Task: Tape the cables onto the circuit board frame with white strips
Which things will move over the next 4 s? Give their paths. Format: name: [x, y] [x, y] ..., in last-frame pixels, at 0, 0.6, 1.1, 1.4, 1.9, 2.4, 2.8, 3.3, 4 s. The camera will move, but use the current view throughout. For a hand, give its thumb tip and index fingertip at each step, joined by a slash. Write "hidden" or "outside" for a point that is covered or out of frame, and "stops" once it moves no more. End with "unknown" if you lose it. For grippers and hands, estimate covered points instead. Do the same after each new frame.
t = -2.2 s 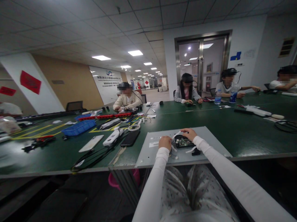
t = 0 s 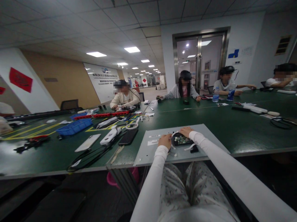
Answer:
left hand: [169, 140]/[172, 135] [167, 140]/[171, 134] [167, 139]/[170, 135] [168, 140]/[172, 135] [184, 146]/[186, 141] [196, 159]/[194, 148] [196, 159]/[195, 148] [195, 159]/[195, 149] [171, 145]/[169, 138]

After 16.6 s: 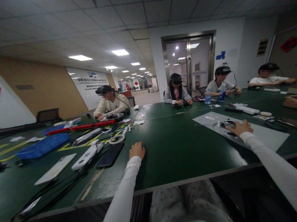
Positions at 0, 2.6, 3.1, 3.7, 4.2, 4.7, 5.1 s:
circuit board in black frame with cables: [228, 125] [233, 121] [235, 116] [236, 109] [180, 128] [171, 149] [172, 149]
white tape strip: [216, 125] [220, 118] [224, 109] [230, 96] [165, 127] [159, 153] [159, 154]
left hand: [143, 147]/[142, 142] [143, 146]/[144, 144] [144, 146]/[144, 144] [143, 146]/[144, 144] [143, 148]/[143, 145] [151, 147]/[153, 149] [154, 151]/[154, 149]
right hand: [227, 126]/[234, 123] [238, 122]/[241, 121] unknown

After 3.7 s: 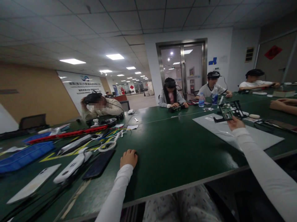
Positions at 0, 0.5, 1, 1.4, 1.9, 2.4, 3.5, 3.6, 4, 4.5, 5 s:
circuit board in black frame with cables: [227, 113] [174, 134] [165, 155] [165, 156] [166, 156] stops
white tape strip: [221, 101] [158, 133] [152, 161] [152, 162] [151, 161] [150, 162] [118, 168] [115, 170] [114, 162] stops
left hand: [136, 154]/[136, 152] [135, 156]/[136, 152] [144, 155]/[146, 156] [147, 159]/[147, 157] [147, 159]/[147, 154] [146, 159]/[147, 154] [118, 164]/[119, 155] [116, 164]/[119, 155] [114, 167]/[119, 155] [113, 170]/[122, 156] [110, 171]/[120, 157]
right hand: [232, 117]/[234, 116] [180, 132]/[179, 132] [169, 149]/[171, 145] [170, 147]/[171, 144] [171, 148]/[171, 144] [172, 148]/[171, 143] [173, 147]/[173, 145] [173, 147]/[172, 145] [173, 147]/[172, 145] [173, 147]/[172, 145] [174, 147]/[173, 143]

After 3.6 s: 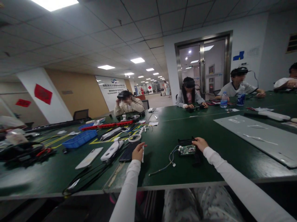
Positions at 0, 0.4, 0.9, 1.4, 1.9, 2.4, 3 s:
left hand: [144, 150]/[145, 143] [142, 152]/[145, 143] [141, 154]/[147, 145] [139, 155]/[145, 145] [139, 154]/[144, 144] [150, 146]/[151, 138] [184, 156]/[179, 142]

